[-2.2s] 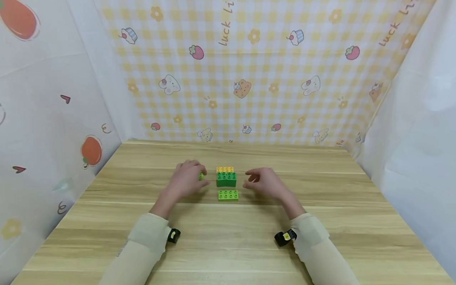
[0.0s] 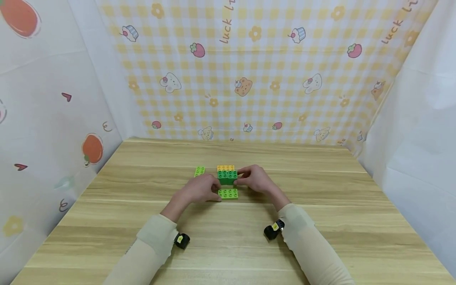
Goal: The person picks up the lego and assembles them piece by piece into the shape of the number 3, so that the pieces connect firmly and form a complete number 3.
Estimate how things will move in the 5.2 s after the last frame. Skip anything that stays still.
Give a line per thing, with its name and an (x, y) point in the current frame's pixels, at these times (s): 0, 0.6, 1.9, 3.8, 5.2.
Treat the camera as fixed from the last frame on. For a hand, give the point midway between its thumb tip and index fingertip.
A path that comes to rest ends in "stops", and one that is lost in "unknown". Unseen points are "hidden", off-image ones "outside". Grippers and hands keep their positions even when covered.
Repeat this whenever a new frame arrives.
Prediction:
dark green square brick: (232, 177) (237, 177) (236, 186) stops
right hand: (232, 178) (236, 178) (237, 186) (234, 188) (233, 189)

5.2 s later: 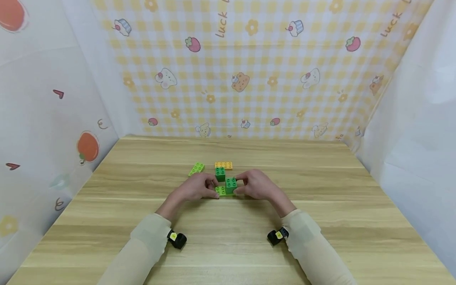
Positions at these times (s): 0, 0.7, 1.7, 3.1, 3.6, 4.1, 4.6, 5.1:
left hand: (216, 194) (216, 194) (215, 191) (191, 174) (191, 176) (191, 175) (193, 172) (196, 168)

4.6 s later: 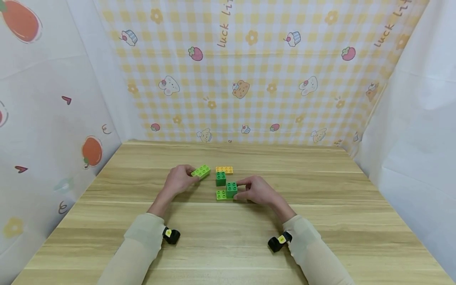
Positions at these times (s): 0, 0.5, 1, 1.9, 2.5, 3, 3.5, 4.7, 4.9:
lime green flat plate: (202, 171) (205, 169) (207, 167) (211, 167) (218, 172) (222, 179) (224, 181) (227, 183) (227, 183)
left hand: (194, 176) (197, 172) (200, 170) (206, 171) (210, 175) (214, 180) (217, 183) (219, 186) (220, 186)

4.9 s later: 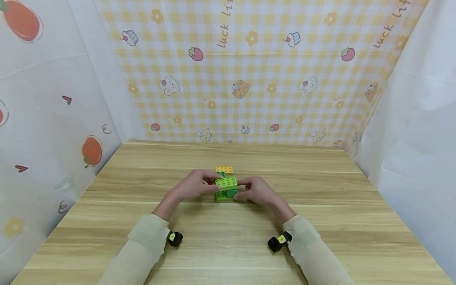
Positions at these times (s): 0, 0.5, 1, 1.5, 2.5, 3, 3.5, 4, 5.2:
left hand: (220, 185) (221, 185) (221, 185) (221, 186) (221, 186) (221, 185) (221, 186) (219, 182) (214, 175)

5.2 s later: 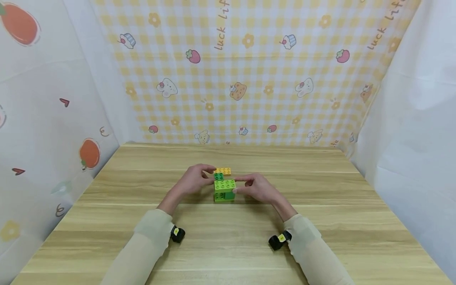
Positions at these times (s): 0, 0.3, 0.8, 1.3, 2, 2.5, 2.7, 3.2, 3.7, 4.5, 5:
dark green square brick: (219, 177) (219, 177) (219, 177) (218, 177) (218, 175) (217, 173) (217, 171) (218, 169) (222, 170) (228, 176) (230, 178)
left hand: (212, 176) (214, 176) (213, 178) (213, 179) (213, 175) (213, 172) (213, 171) (214, 169) (217, 169) (223, 175) (225, 177)

